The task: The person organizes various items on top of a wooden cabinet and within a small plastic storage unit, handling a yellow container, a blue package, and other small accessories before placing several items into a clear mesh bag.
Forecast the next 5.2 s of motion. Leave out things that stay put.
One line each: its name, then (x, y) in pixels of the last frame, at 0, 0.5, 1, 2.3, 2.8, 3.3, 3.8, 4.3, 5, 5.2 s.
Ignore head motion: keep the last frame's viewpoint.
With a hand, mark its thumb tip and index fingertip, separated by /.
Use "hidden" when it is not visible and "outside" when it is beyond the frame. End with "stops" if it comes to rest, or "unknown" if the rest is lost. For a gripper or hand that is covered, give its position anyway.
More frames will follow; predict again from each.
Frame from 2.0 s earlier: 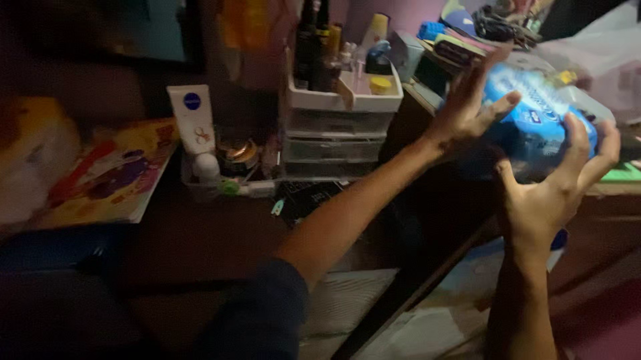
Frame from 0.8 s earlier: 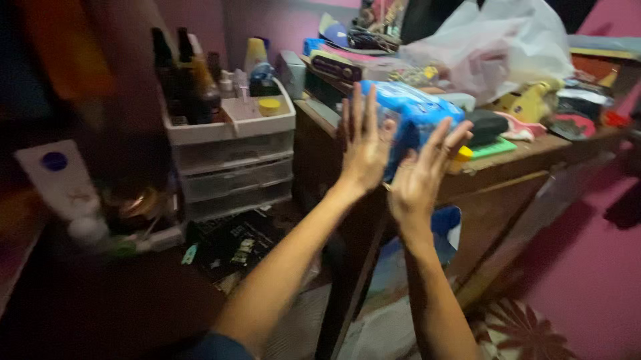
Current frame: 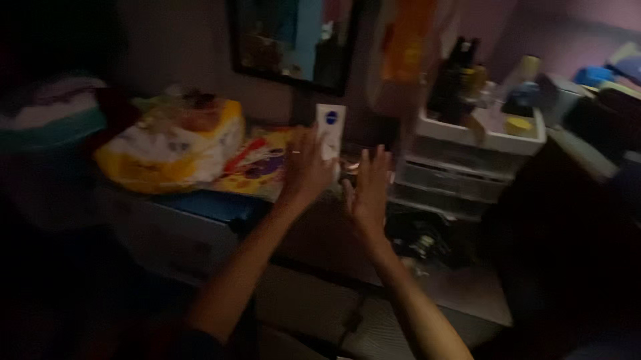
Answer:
red plastic spoon: (243, 155) (247, 145) (273, 143) (292, 242) (300, 284) (300, 270) (205, 311) (140, 208) (185, 123) (234, 155)
small white cloth: hidden hidden (274, 159) (313, 256) (316, 290) (313, 283) (217, 324) hidden hidden hidden
clear plastic cup of accessories: (195, 113) (195, 113) (195, 113) (195, 113) (195, 113) (195, 113) (195, 113) (195, 113) (213, 120) (256, 147)
left hand: (337, 160)/(325, 131) (260, 155)/(251, 143) (268, 160)/(270, 154) (298, 264)/(302, 255) (313, 315)/(301, 286) (307, 299)/(305, 278) (213, 328)/(219, 311) (168, 230)/(157, 210) (209, 127)/(215, 124) (255, 158)/(260, 145)
right hand: (344, 178)/(365, 151) (290, 194)/(290, 170) (299, 194)/(299, 174) (303, 277)/(305, 250) (309, 326)/(308, 290) (305, 326)/(308, 289) (212, 349)/(211, 322) (169, 249)/(170, 233) (237, 135)/(236, 126) (279, 157)/(273, 146)

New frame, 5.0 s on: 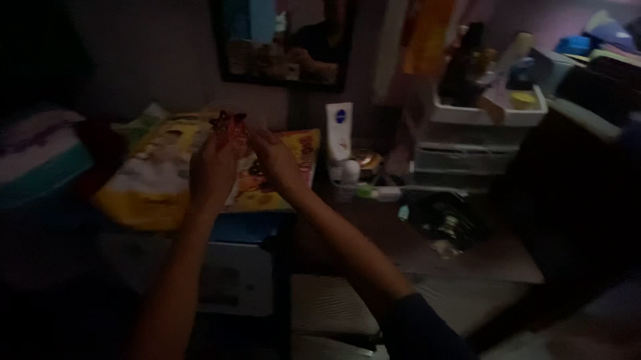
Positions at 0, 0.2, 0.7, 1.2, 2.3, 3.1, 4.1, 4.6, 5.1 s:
red plastic spoon: (220, 143) (274, 170) (342, 204) (355, 232) (381, 223) (488, 310) outside outside outside
clear plastic cup of accessories: (234, 135) (292, 158) (396, 160) (381, 174) (378, 164) stops
left hand: (240, 143)/(241, 139) (291, 168)/(293, 155) (353, 197)/(365, 181) (361, 222)/(377, 216) (393, 247)/(361, 208) (504, 312)/(514, 297) outside outside outside
right hand: (260, 147)/(257, 138) (313, 164)/(306, 154) (412, 173)/(411, 160) (399, 181)/(396, 176) (371, 249)/(374, 225) (506, 352)/(519, 318) outside outside outside

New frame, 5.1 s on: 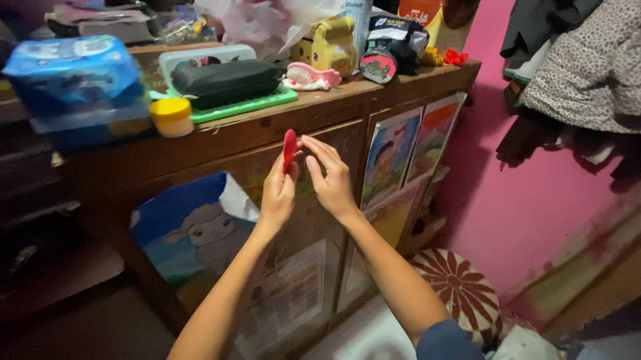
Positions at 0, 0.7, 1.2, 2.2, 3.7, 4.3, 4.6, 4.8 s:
red plastic spoon: (288, 153) (302, 138) (307, 157) outside outside outside outside outside
pink hairbrush: (312, 75) (312, 81) (342, 109) outside hidden hidden hidden hidden
left hand: (291, 172)/(294, 147) (314, 124)/(318, 113) (319, 137)/(308, 119) outside outside outside outside outside
right hand: (309, 157)/(305, 140) (335, 84)/(337, 79) (374, 125)/(377, 121) outside outside outside outside (9, 252)/(9, 237)

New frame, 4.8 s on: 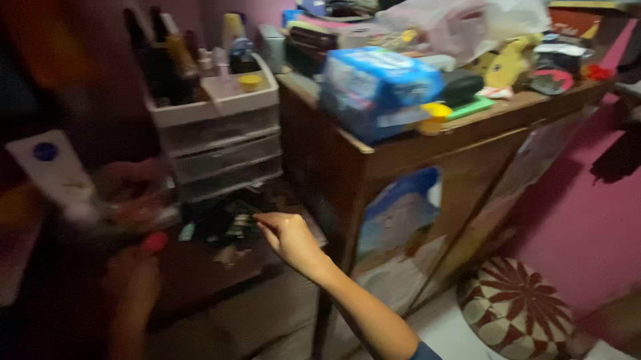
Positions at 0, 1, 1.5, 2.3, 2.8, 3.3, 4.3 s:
black printed package: (559, 56) (559, 56) (559, 56) (533, 44) (535, 36) (581, 90) outside
left hand: (154, 265)/(145, 259) (473, 183)/(470, 140) (522, 172)/(524, 129) (566, 107)/(567, 75) (537, 98)/(547, 63) (572, 112)/(621, 49) (457, 46)/outside
right hand: (260, 225)/(256, 213) (456, 177)/(461, 149) (496, 168)/(499, 143) (521, 62)/(549, 24) (551, 38)/(562, 27) (596, 56)/(610, 42) (470, 25)/outside

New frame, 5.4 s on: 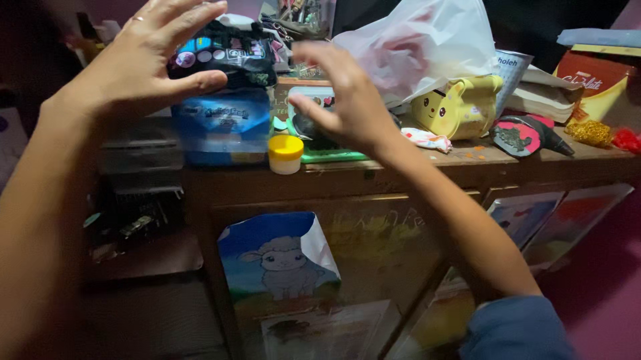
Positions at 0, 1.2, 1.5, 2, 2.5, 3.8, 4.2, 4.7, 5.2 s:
red plastic spoon: hidden hidden outside outside outside outside outside (28, 245) outside
small jar with yellow lid: (285, 154) (69, 180) (112, 80) (170, 64) (171, 68) (88, 208) (33, 216) (63, 217) (63, 217)
left hand: (220, 89)/(216, 7) outside outside outside outside/(9, 124) (8, 240)/(13, 218) (22, 262)/(29, 247) (69, 258)/(72, 232) (202, 275)/(199, 232)
right hand: (288, 106)/(293, 47) (96, 198)/(90, 160) (118, 89)/(124, 71) (171, 69)/(176, 57) (171, 75)/(172, 60) (75, 217)/(91, 196) (25, 219)/(21, 199) (56, 233)/(64, 214) (209, 285)/(214, 250)

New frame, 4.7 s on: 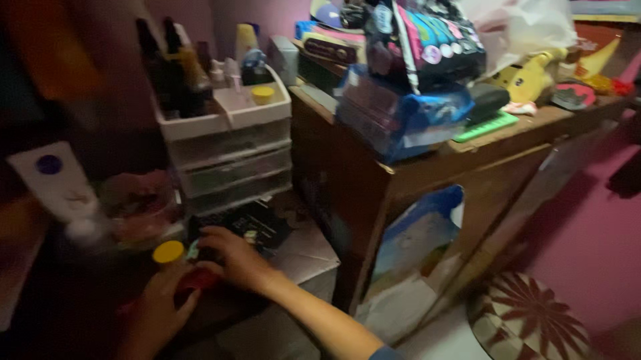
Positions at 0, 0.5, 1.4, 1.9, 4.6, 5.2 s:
red plastic spoon: (185, 284) (248, 286) hidden hidden hidden hidden
translucent white plastic bag: (521, 28) (521, 28) (521, 28) (521, 28) (593, 105) (617, 246)
small blue plastic bag: hidden hidden hidden (536, 26) hidden (559, 203)
left hand: (197, 292)/(189, 265) (412, 259)/(410, 222) (567, 168)/(592, 136) (512, 58)/(524, 11) (530, 140)/(522, 139) (575, 256)/(580, 250)
right hand: (201, 266)/(199, 245) (398, 270)/(395, 239) (564, 193)/(579, 157) (507, 69)/(535, 30) unknown

